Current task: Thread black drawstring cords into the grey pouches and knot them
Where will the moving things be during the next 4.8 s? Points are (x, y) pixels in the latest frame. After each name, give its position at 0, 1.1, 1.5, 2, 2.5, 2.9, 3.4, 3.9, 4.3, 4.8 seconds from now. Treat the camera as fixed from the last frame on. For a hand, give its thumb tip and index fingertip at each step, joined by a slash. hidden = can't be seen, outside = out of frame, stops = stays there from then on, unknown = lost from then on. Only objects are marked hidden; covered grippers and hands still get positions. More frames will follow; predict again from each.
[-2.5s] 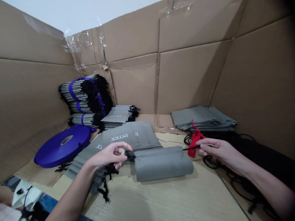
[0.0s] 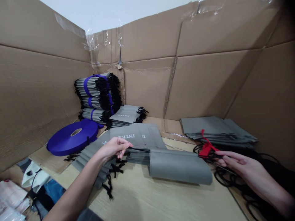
grey INTEX pouch with black drawstrings: (180, 166) (183, 187) (179, 193) (173, 199) (169, 217) (162, 212) (163, 210) (162, 211) (162, 209) (163, 214)
left hand: (132, 144)/(133, 147) (130, 200)/(148, 190) (131, 215)/(150, 207) (131, 214)/(144, 215) (123, 184)/(125, 179) (112, 182)/(107, 182) (97, 203)/(110, 185) (94, 202)/(105, 191) (97, 201)/(105, 192) (100, 198)/(97, 199)

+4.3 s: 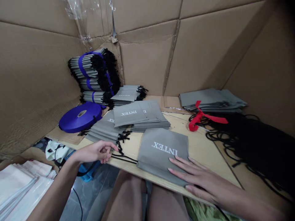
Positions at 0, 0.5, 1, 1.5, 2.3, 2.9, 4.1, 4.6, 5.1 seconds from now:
grey INTEX pouch with black drawstrings: (164, 156) (165, 160) (166, 159) (162, 151) (157, 136) (155, 142) (159, 145) (157, 144) (157, 146)
left hand: (114, 156)/(119, 151) (115, 156)/(113, 157) (155, 175)/(158, 160) (189, 152)/(176, 150) (154, 122)/(148, 130) (151, 130)/(145, 136) (151, 135)/(149, 139) (151, 133)/(147, 139) (154, 134)/(144, 140)
right hand: (186, 189)/(170, 171) (202, 207)/(193, 194) (194, 192)/(189, 190) (205, 165)/(196, 158) (193, 124)/(201, 133) (189, 127)/(191, 131) unknown

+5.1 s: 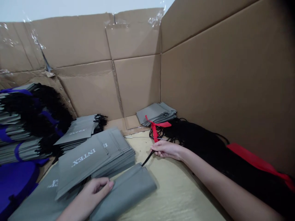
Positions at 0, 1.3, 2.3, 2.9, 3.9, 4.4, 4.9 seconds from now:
grey INTEX pouch with black drawstrings: (124, 193) (126, 186) (134, 191) (132, 186) (131, 196) (132, 200) (139, 207)
left hand: (116, 179)/(107, 194) (144, 152)/(144, 159) (143, 155)/(146, 154) (142, 158)/(141, 157) (137, 151)/(139, 161) (141, 153)/(143, 160) (144, 168)/(143, 156)
right hand: (150, 147)/(152, 151) (155, 138)/(153, 140) (138, 161)/(142, 166) (147, 159)/(150, 155) (139, 156)/(141, 153) (143, 158)/(144, 159) (148, 162)/(145, 164)

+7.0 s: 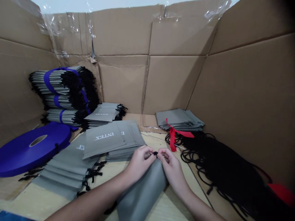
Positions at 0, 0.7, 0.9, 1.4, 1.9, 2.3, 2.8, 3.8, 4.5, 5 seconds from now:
grey INTEX pouch with black drawstrings: (143, 190) (140, 193) (139, 191) (140, 190) (141, 192) (141, 189) (139, 189) (139, 193) (134, 194) (136, 191)
left hand: (156, 155)/(157, 155) (151, 155)/(152, 154) (153, 155)/(152, 154) (154, 156)/(154, 153) (157, 161)/(158, 160) (155, 157)/(154, 152) (154, 157)/(150, 157) (159, 163)/(151, 154) (156, 161)/(154, 162) (153, 159)/(153, 152)
right hand: (157, 153)/(158, 155) (155, 155)/(157, 157) (158, 156)/(157, 158) (158, 154)/(158, 154) (159, 155)/(157, 156) (159, 154)/(157, 153) (156, 152)/(157, 158) (152, 162)/(152, 160) (161, 152)/(157, 149) (157, 151)/(156, 163)

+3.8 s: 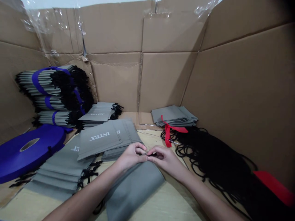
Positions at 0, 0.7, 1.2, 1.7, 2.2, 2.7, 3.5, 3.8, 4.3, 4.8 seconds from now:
grey INTEX pouch with black drawstrings: (135, 189) (130, 190) (132, 187) (133, 189) (133, 190) (132, 189) (131, 188) (129, 188) (129, 188) (128, 186)
left hand: (153, 159)/(146, 150) (151, 157)/(149, 158) (148, 155)/(148, 148) (148, 157)/(147, 159) (151, 154)/(152, 159) (153, 154)/(150, 159) (150, 153)/(152, 157) (150, 153)/(154, 153) (149, 154)/(150, 160) (151, 153)/(151, 159)
right hand: (148, 158)/(148, 157) (156, 147)/(151, 145) (152, 147)/(152, 159) (150, 150)/(156, 157) (157, 146)/(159, 156) (153, 146)/(157, 157) (155, 144)/(157, 152) (156, 143)/(156, 152) (150, 154)/(149, 155) (155, 147)/(151, 142)

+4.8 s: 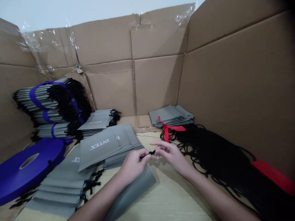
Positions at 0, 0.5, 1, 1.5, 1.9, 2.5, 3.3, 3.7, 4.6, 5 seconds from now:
grey INTEX pouch with black drawstrings: (130, 192) (130, 192) (131, 189) (130, 191) (133, 192) (131, 194) (127, 197) (126, 198) (123, 207) (129, 200)
left hand: (150, 155)/(151, 161) (150, 157)/(151, 163) (148, 158)/(150, 167) (148, 158)/(151, 165) (150, 161)/(153, 168) (152, 156)/(154, 166) (148, 155)/(150, 161) (148, 158)/(150, 163) (148, 163)/(146, 172) (150, 163)/(154, 167)
right hand: (154, 149)/(150, 145) (149, 155)/(154, 165) (155, 151)/(164, 161) (151, 150)/(151, 158) (149, 156)/(153, 164) (150, 148)/(154, 161) (149, 150)/(155, 159) (157, 142)/(161, 152) (149, 161)/(154, 168) (152, 156)/(160, 166)

